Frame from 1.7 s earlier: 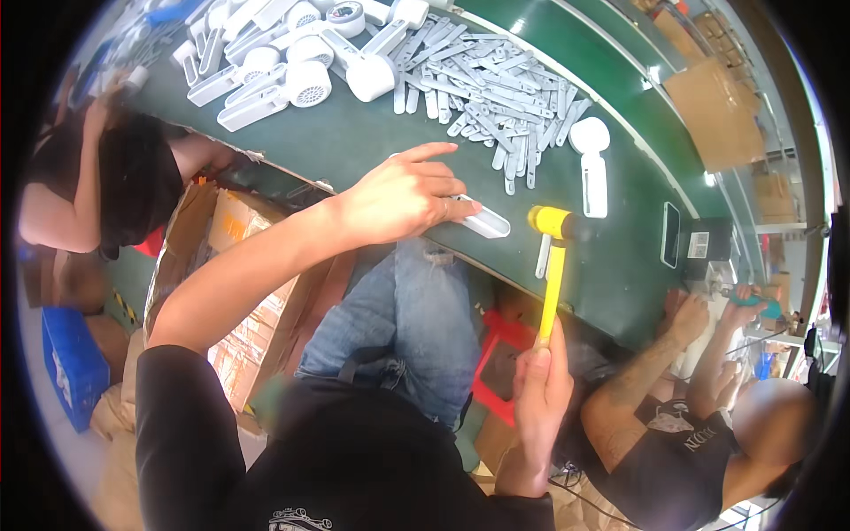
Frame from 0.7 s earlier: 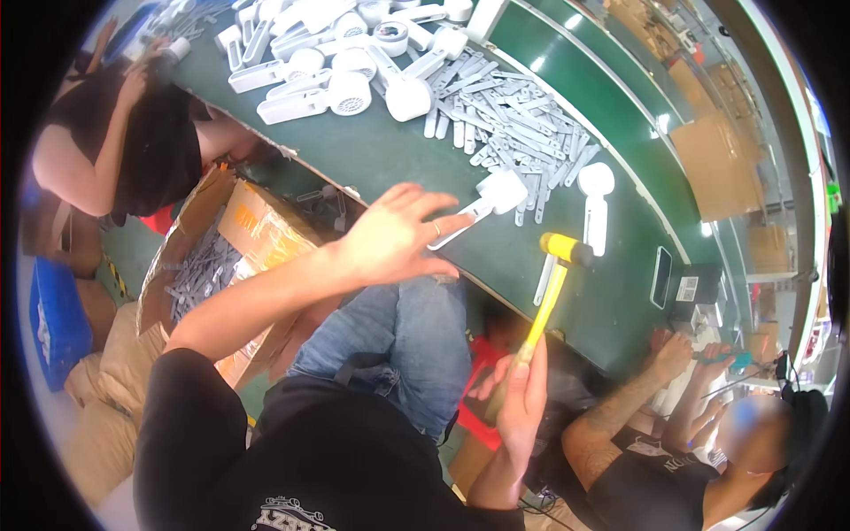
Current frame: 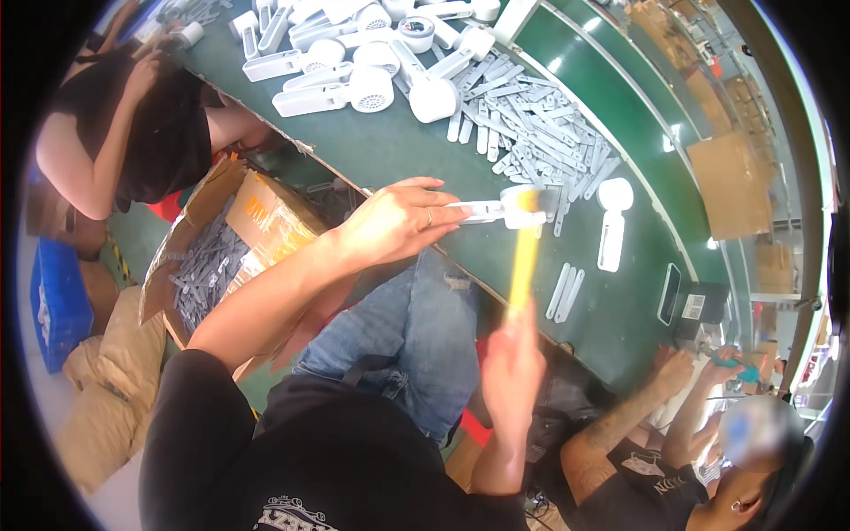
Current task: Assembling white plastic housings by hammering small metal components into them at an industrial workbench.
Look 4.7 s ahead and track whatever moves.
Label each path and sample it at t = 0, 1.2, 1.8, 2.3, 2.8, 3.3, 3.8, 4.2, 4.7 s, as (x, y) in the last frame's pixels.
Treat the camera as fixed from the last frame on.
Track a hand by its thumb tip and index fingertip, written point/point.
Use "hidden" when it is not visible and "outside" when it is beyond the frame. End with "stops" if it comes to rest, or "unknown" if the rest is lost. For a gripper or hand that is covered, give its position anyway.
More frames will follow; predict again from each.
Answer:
yellow mallet: (523, 263) (591, 275) (640, 271) (630, 267) (628, 288) (629, 300) (552, 215) (540, 206) (553, 227)
white plastic housing: (497, 210) (418, 201) (236, 41) hidden hidden hidden hidden hidden hidden
white plastic housing: (614, 220) (614, 220) (614, 220) (591, 229) (473, 225) (473, 225) (467, 218) (484, 230) (488, 235)
gray cover strip: hidden hidden hidden hidden hidden (540, 217) (487, 234) (499, 237) (500, 241)
left hand: (451, 230)/(469, 211) (376, 236)/(379, 209) (239, 57)/(229, 52) (302, 175)/(306, 133) (502, 207)/(518, 189) (518, 199)/(524, 197) (468, 236)/(497, 198) (473, 235)/(483, 222) (474, 233)/(494, 222)
right hand: (507, 328)/(523, 292) (552, 332)/(589, 301) (598, 286)/(615, 288) (596, 280)/(587, 301) (590, 295)/(592, 285) (585, 308)/(586, 295) (511, 245)/(507, 237) (510, 244)/(514, 236) (513, 243)/(504, 242)

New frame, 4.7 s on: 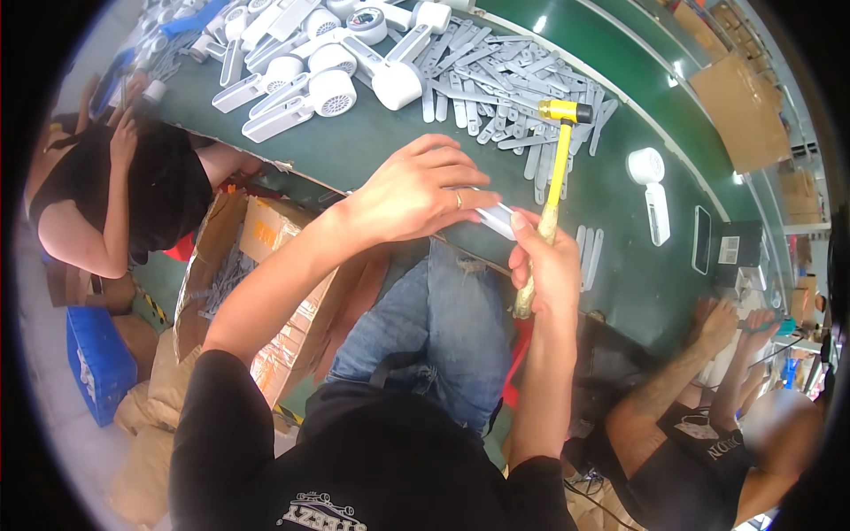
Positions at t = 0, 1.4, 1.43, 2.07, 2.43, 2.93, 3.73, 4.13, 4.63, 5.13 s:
yellow mallet: (555, 189) (548, 283) (556, 278) (589, 273) (550, 266) (531, 264) (640, 247) (672, 214) (544, 204) (668, 258)
white plastic housing: (486, 211) (489, 220) (494, 223) (518, 209) (514, 211) (500, 207) (192, 102) (204, 64) hidden hidden
white plastic housing: (653, 192) (653, 192) (653, 192) (653, 192) (653, 192) (653, 192) (653, 192) (633, 188) (486, 227) (463, 201)
gray cover strip: (499, 215) (503, 223) (508, 226) (498, 206) (499, 208) (481, 204) hidden hidden hidden hidden
left hand: (469, 213)/(486, 197) (476, 214)/(503, 206) (479, 218)/(507, 215) (471, 225)/(494, 208) (472, 225)/(496, 195) (472, 227)/(452, 134) (190, 120)/(184, 118) (224, 137)/(206, 117) (474, 239)/(492, 216) (462, 102)/(464, 93)
right hand: (515, 214)/(508, 214) (551, 336)/(561, 297) (557, 336)/(564, 298) (551, 350)/(572, 306) (544, 335)/(559, 293) (524, 332)/(535, 288) (598, 288)/(628, 273) (635, 230)/(640, 231) (520, 249)/(519, 239) (631, 261)/(625, 248)

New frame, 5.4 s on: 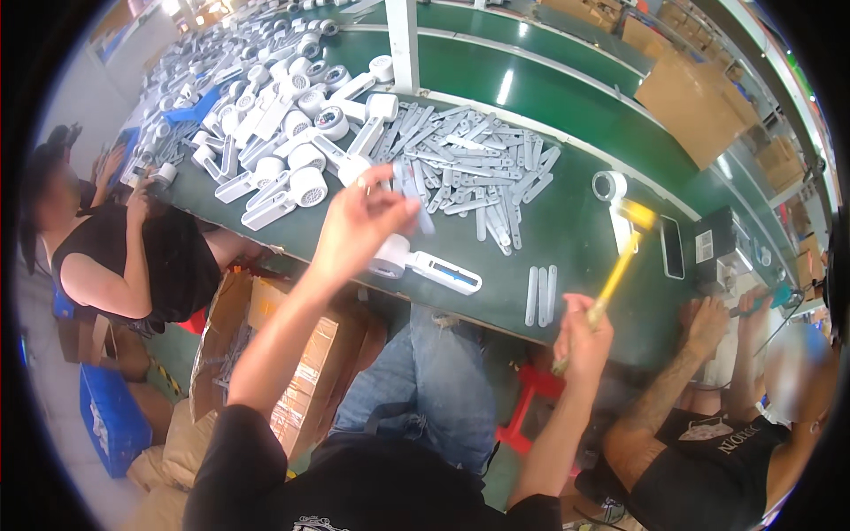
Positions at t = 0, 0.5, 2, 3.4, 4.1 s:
yellow mallet: (615, 276) (512, 267) (501, 229) (545, 315) (518, 320)
white plastic housing: (420, 263) (420, 263) (444, 271) (456, 276) (455, 272)
gray cover strip: (418, 212) (435, 301) (455, 274) (473, 279) (470, 275)
left hand: (410, 205)/(401, 184) (426, 305)/(419, 296) (431, 275)/(440, 262) (441, 282)/(464, 273) (442, 282)/(463, 272)
right hand: (569, 299)/(562, 292) (465, 315)/(462, 311) (469, 267)/(471, 269) (538, 377)/(547, 337) (529, 375)/(540, 336)

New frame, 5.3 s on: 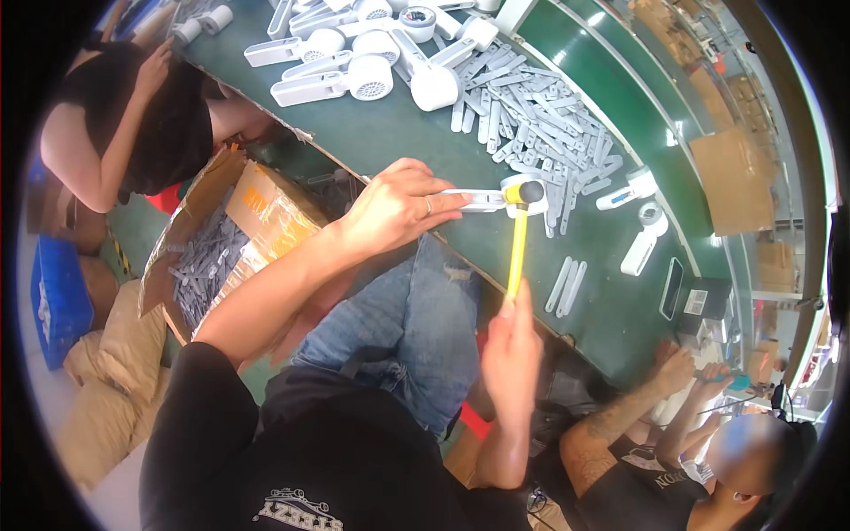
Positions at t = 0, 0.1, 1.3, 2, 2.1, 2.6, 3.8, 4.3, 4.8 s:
yellow mallet: (518, 250) (555, 257) (580, 282) (673, 298) (603, 258) (547, 252) (636, 311) (587, 256) (567, 224)
white plastic housing: (494, 200) (496, 198) (224, 60) hidden hidden hidden hidden hidden hidden
white plastic housing: (645, 238) (645, 238) (645, 238) (655, 253) (545, 231) (492, 243) (488, 223) (488, 223) (485, 214)
gray cover strip: hidden hidden hidden hidden hidden hidden (551, 139) (507, 244) (507, 231)
left hand: (453, 221)/(468, 199) (453, 218)/(467, 198) (214, 81)/(206, 72) (252, 192)/(257, 167) (373, 240)/(394, 207) (476, 255)/(494, 235) (541, 162)/(548, 146) (512, 250)/(504, 235) (480, 228)/(512, 170)
right hand: (505, 306)/(520, 274) (529, 323)/(543, 291) (541, 323)/(564, 299) (629, 297)/(623, 304) (557, 287)/(559, 282) (500, 269)/(514, 251) (602, 305)/(600, 294) (532, 273)/(540, 260) (530, 249)/(527, 236)

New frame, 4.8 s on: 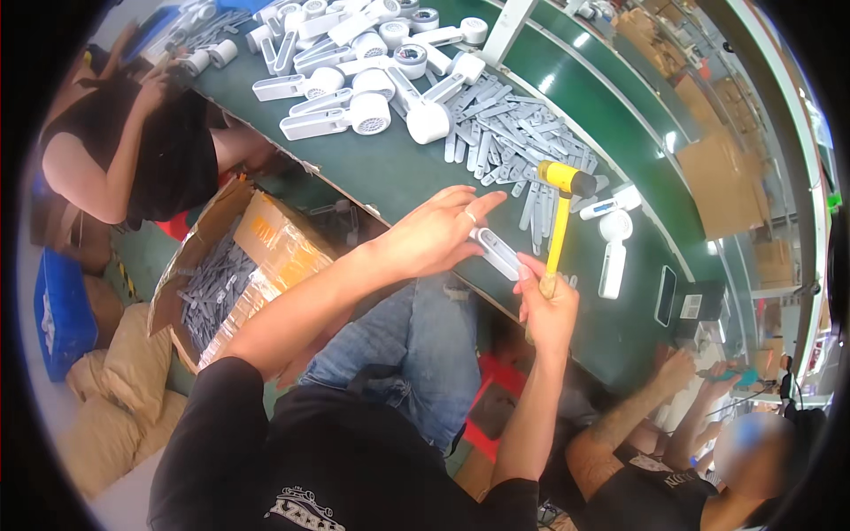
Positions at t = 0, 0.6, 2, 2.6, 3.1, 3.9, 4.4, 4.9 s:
yellow mallet: (556, 242) (553, 242) (533, 320) (570, 323) (541, 304) (577, 300) (615, 308) (651, 287)
white plastic housing: (479, 238) (487, 247) (498, 252) (519, 247) (515, 249) (487, 239) (218, 103) (258, 58)
gray cover strip: (501, 252) (502, 257) (507, 258) (493, 240) (498, 243) (472, 236) hidden hidden
left hand: (475, 250)/(502, 195) (481, 253)/(483, 244) (486, 255)/(506, 254) (468, 248)/(496, 229) (467, 247)/(491, 236) (449, 246)/(461, 227) (202, 130)/(195, 124) (260, 118)/(255, 91)
right hand: (523, 267)/(520, 256) (521, 262)/(516, 258) (525, 372)/(538, 341) (543, 377)/(555, 344) (520, 361)/(539, 332) (546, 357)/(560, 330) (575, 335)/(594, 324) (613, 298)/(613, 309)

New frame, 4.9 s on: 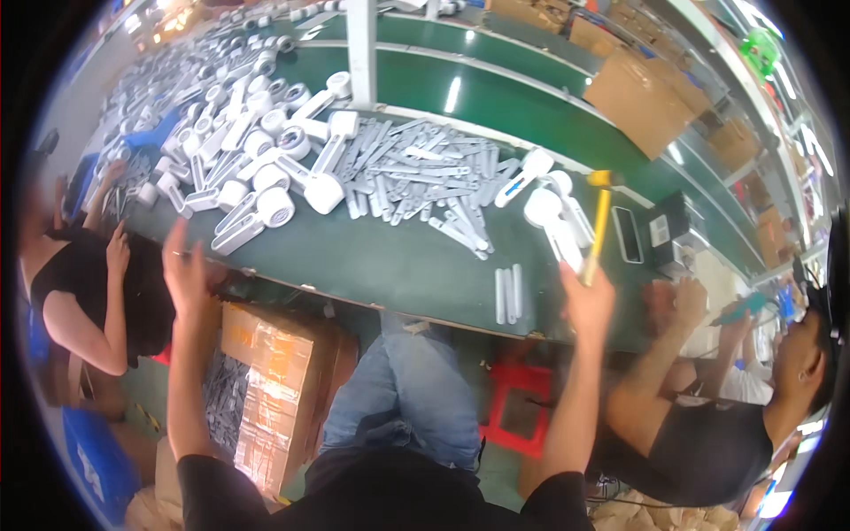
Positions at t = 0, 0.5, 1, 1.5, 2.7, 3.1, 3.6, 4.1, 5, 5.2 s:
yellow mallet: (598, 235) (496, 246) (541, 255) (541, 255) (459, 229) (441, 226) (461, 219) (459, 218) (473, 241) (503, 285)
white plastic housing: (555, 230) (413, 279) (414, 274) (393, 268) (402, 264) (413, 271) (404, 264) (402, 264) (425, 271) (421, 270)
gray cover strip: hidden hidden hidden (439, 226) (422, 270) (427, 273) (423, 270) (422, 269) (437, 274) (433, 272)
left hand: (195, 243)/(182, 222) (407, 292)/(418, 273) (419, 292)/(426, 279) (426, 231)/(433, 216) (402, 280)/(404, 244) (403, 278)/(404, 264) (405, 277)/(404, 240) (407, 277)/(406, 247) (409, 280)/(426, 273) (410, 277)/(426, 271)
right hand: (564, 264)/(571, 273) (471, 289)/(477, 277) (505, 300)/(507, 283) (507, 300)/(505, 283) (442, 275)/(440, 267) (440, 273)/(434, 266) (445, 272)/(438, 266) (444, 270)/(438, 266) (454, 278)/(455, 271) (506, 338)/(505, 308)

